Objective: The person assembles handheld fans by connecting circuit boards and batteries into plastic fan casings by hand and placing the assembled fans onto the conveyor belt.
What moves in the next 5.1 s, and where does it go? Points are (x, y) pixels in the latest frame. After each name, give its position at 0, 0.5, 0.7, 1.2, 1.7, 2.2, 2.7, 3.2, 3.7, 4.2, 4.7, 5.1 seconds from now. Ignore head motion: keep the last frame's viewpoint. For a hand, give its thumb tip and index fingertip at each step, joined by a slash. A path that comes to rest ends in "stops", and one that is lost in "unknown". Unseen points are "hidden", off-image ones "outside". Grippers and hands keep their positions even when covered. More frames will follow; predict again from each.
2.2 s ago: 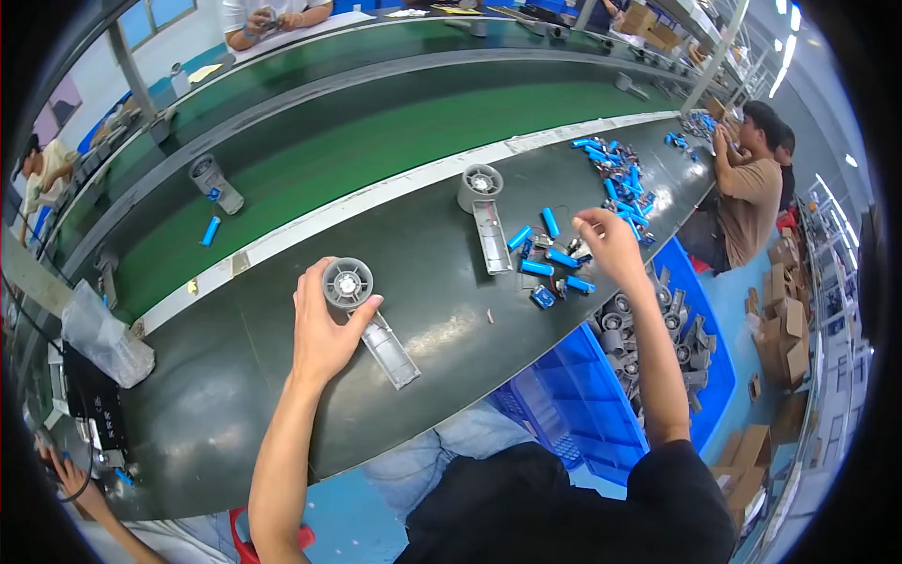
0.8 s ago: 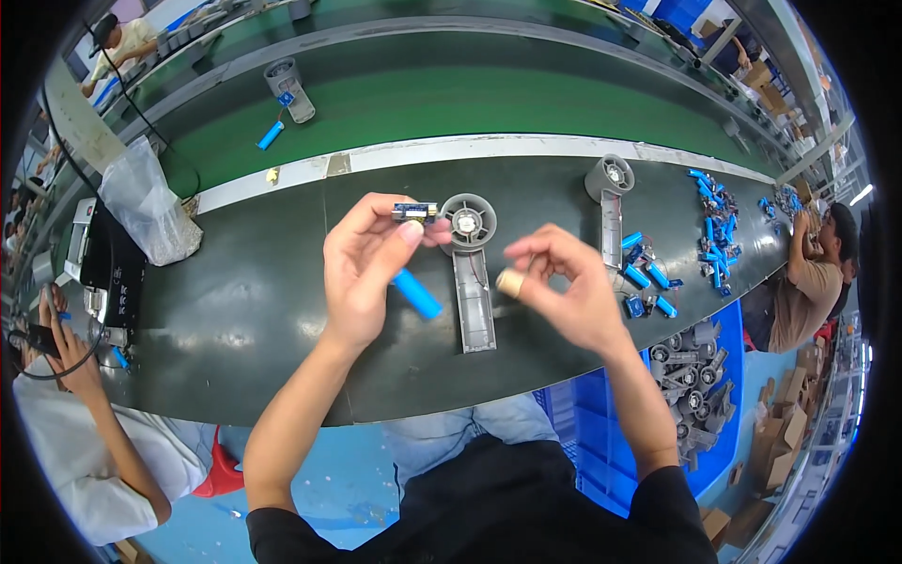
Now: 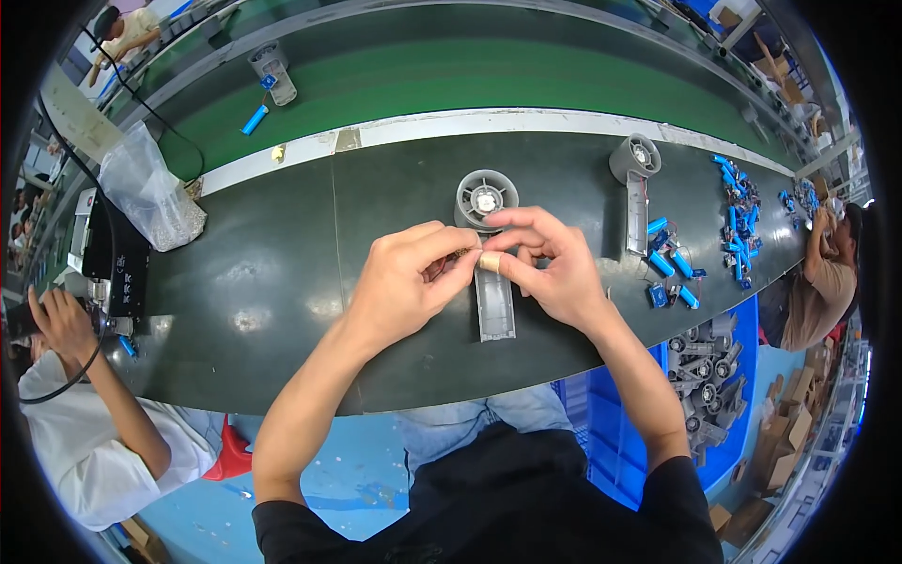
blue battery with circuit board: (435, 250) (437, 247) (449, 248) (464, 279) (458, 281) (460, 287) (468, 286) (465, 287) (467, 284) (470, 283) stops
left hand: (471, 255)/(478, 241) (466, 244)/(476, 240) (452, 247)/(460, 224) (466, 273)/(476, 235) (461, 283)/(476, 244) (454, 280)/(481, 244) (454, 283)/(484, 245) (447, 284)/(484, 248) (448, 278)/(484, 245) (453, 282)/(487, 248) (449, 278)/(486, 246) (456, 274)/(487, 241)
right hand: (490, 265)/(489, 221) (492, 249)/(492, 240) (493, 249)/(495, 237) (493, 249)/(494, 238) (490, 255)/(497, 242) stops

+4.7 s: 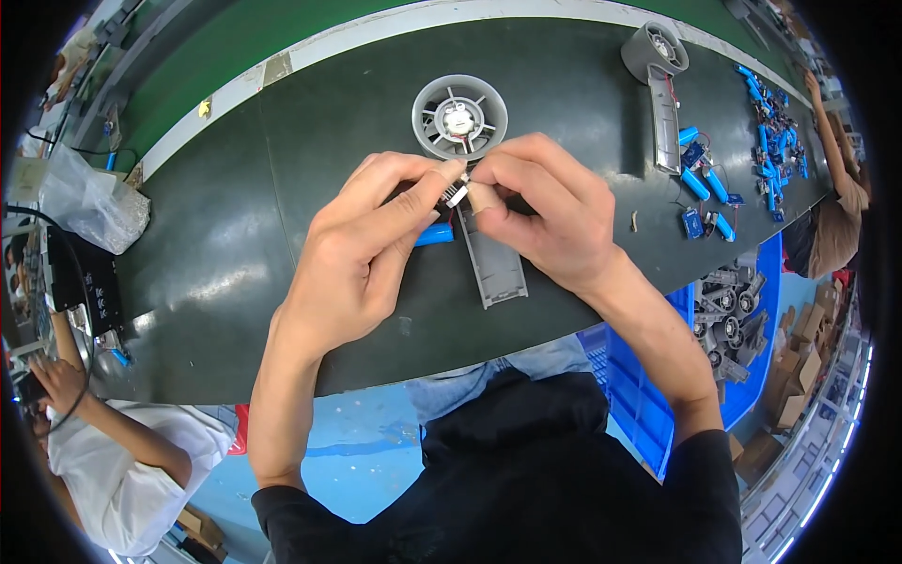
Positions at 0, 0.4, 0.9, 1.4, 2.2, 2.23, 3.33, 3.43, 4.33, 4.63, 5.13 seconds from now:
gray plastic fan casing: (476, 193) (478, 192) (457, 150) outside outside stops
blue battery with circuit board: (441, 221) (441, 219) (401, 198) outside outside stops
gray plastic fan casing: (661, 92) (661, 92) (661, 92) (661, 92) (641, 103) (631, 105) (498, 158) stops
blue battery with circuit board: (716, 185) (716, 185) (716, 185) (716, 185) (716, 185) (716, 185) hidden hidden (438, 189) (462, 199) (425, 162)
left hand: (417, 217)/(463, 169) (427, 211)/(463, 162) (394, 146)/(418, 104) (348, 2)/outside (656, 84)/(630, 18) (646, 85)/(620, 15) (472, 168)/(478, 148) (489, 195)/(482, 180) (459, 175)/(459, 138) (463, 183)/(466, 139) (437, 167)/(443, 142)
right hand: (482, 182)/(485, 174) (479, 180)/(482, 168) (483, 208)/(480, 171) outside (700, 160)/(695, 132) (699, 161)/(693, 134) (558, 164)/(539, 141) (544, 170)/(528, 152) (492, 166)/(483, 159) stops

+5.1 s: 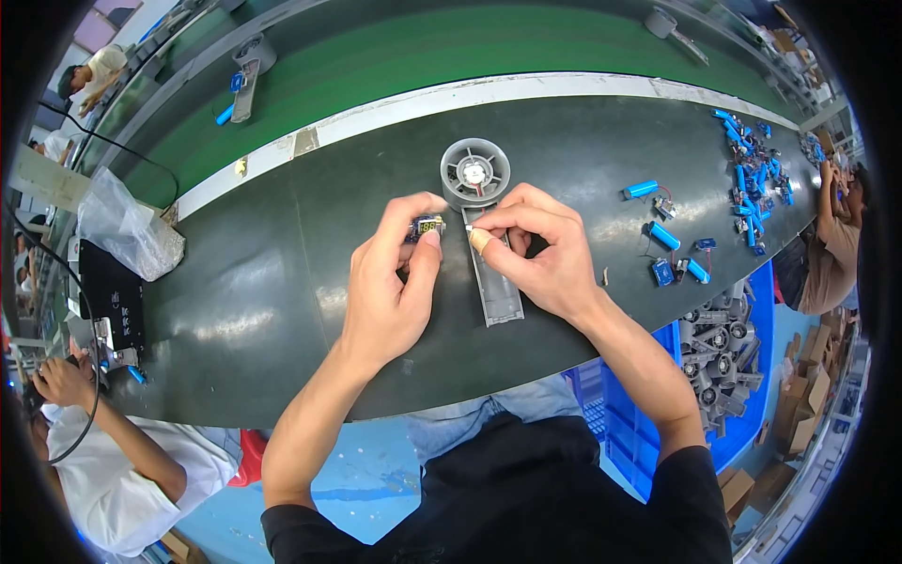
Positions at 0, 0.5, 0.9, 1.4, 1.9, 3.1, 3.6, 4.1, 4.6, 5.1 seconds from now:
gray plastic fan casing: (486, 231) (484, 232) (488, 231) (487, 233) (491, 229) (486, 233) (484, 234) (482, 236) (482, 228) (395, 78)
blue battery with circuit board: (426, 233) (444, 250) (458, 263) (467, 257) (468, 261) (463, 269) (461, 268) (455, 274) (455, 268) (337, 50)
left hand: (435, 237)/(440, 217) (451, 241)/(456, 229) (459, 251)/(457, 212) (460, 253)/(474, 211) (464, 260)/(472, 218) (459, 259)/(476, 222) (456, 259)/(473, 222) (453, 265)/(475, 229) (450, 253)/(469, 216) (355, 74)/(360, 63)
right hand: (482, 241)/(478, 230) (481, 244)/(475, 232) (488, 234)/(487, 233) (489, 231)/(483, 230) (490, 236)/(495, 228) (489, 241)/(493, 228) (486, 237)/(489, 228) (483, 242)/(486, 229) (498, 252)/(511, 232) (411, 107)/(422, 76)

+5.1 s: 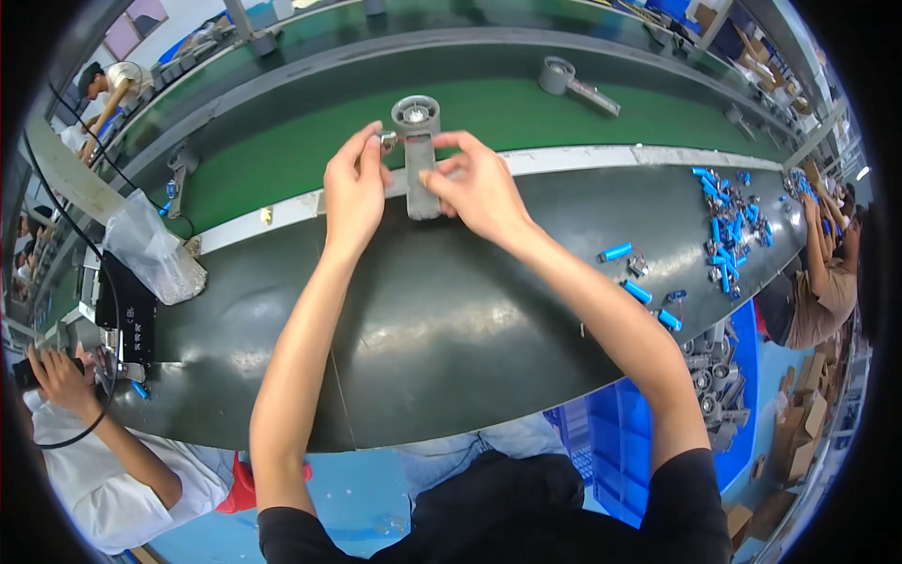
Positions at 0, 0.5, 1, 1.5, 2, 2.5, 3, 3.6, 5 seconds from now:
gray plastic fan casing: (419, 157) (370, 98) (316, 120) stops
blue battery with circuit board: (386, 144) (328, 104) (291, 167) stops
gray plastic fan casing: (575, 85) (547, 74) (537, 90) (457, 285) (464, 292) (471, 298) (471, 298) (471, 298) (467, 289)
blue battery with circuit board: (619, 254) (619, 254) (619, 254) (619, 254) (619, 254) (607, 277) (443, 287) hidden (407, 324)
left hand: (381, 144)/(385, 132) (409, 155)/(392, 122) (421, 152)/(397, 118) (470, 252)/(431, 208) (474, 268)/(444, 216) (499, 280)/(480, 219) (445, 264)/(446, 242) (464, 312)/(456, 304) (438, 295)/(445, 280)
right hand: (427, 178)/(437, 150) (545, 84)/(566, 68) (538, 115)/(551, 119) (592, 276)/(586, 260) (645, 273)/(656, 256) (640, 274)/(630, 258) (539, 283)/(533, 269) (486, 287)/(474, 277) (464, 300)/(463, 291)

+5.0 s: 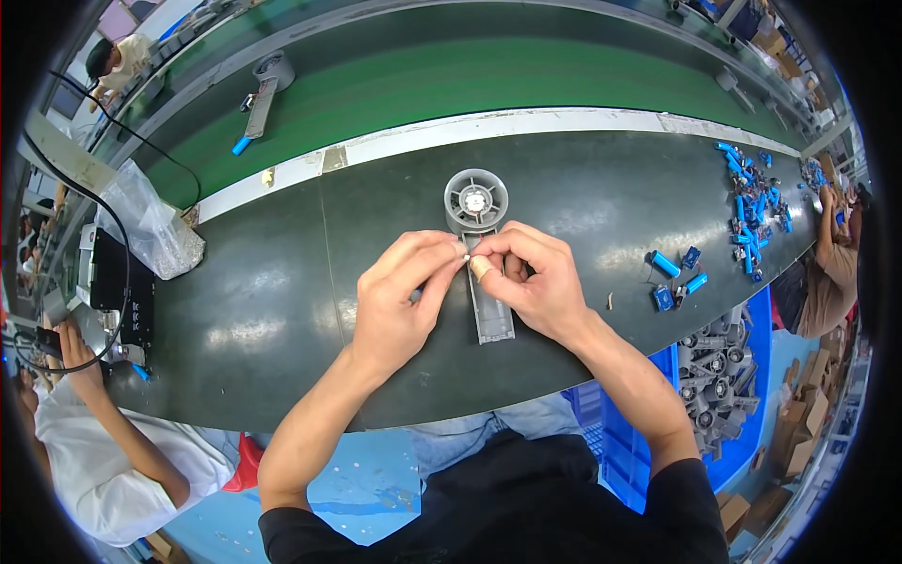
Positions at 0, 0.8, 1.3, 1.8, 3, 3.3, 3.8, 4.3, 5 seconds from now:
gray plastic fan casing: (483, 255) (484, 257) (486, 255) (486, 255) (489, 253) (490, 252) (491, 256) (493, 250) (425, 67)
blue battery with circuit board: (416, 295) (450, 246) (444, 239) (435, 232) (443, 240) (443, 239) (447, 240) (446, 228) (394, 99)
left hand: (450, 262)/(458, 245) (448, 271)/(455, 232) (452, 287)/(462, 240) (452, 284)/(469, 249) (452, 280)/(470, 250) (451, 281)/(468, 250) (442, 283)/(471, 254) (450, 265)/(472, 237) (380, 67)/(361, 60)
right hand: (479, 267)/(478, 258) (482, 256)/(477, 249) (481, 258)/(477, 250) (481, 259)/(477, 253) (488, 263)/(492, 250) (488, 260)/(491, 250) (488, 260)/(489, 253) (493, 255)/(497, 242) (430, 66)/(442, 60)

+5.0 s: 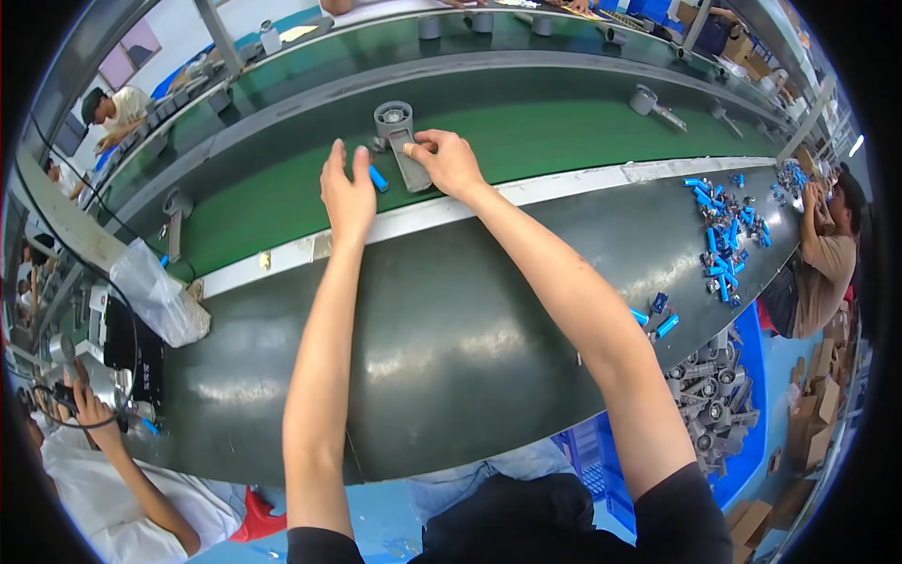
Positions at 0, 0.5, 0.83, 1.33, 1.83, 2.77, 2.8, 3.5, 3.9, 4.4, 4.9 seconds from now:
gray plastic fan casing: (403, 145) (381, 143) (347, 147) stops
blue battery with circuit board: (378, 172) (349, 161) (314, 178) stops
gray plastic fan casing: (654, 107) (648, 106) (645, 110) (602, 178) (523, 347) (518, 365) (518, 365) (518, 365) (518, 365) (500, 347) (498, 342)
blue battery with circuit board: (664, 327) (664, 327) (664, 327) hidden hidden (528, 375) (526, 373) (469, 356) (458, 355) (444, 354) (473, 335)
left hand: (361, 151)/(344, 142) (400, 185)/(382, 153) (403, 185)/(369, 149) (414, 192)/(392, 155) (472, 300)/(465, 246) (538, 372)/(548, 315) (528, 371)/(539, 325) (490, 355)/(487, 339) (475, 346)/(478, 335) (465, 349)/(468, 319) (470, 351)/(472, 320)
right hand: (407, 146)/(418, 137) (641, 118)/(670, 110) (640, 128)/(668, 114) (553, 201)/(579, 189) (657, 302)/(658, 289) (543, 353)/(538, 291) (538, 357)/(531, 298) (528, 354)/(517, 334) (506, 342)/(495, 322) (487, 335)/(486, 335) (489, 335)/(486, 334)

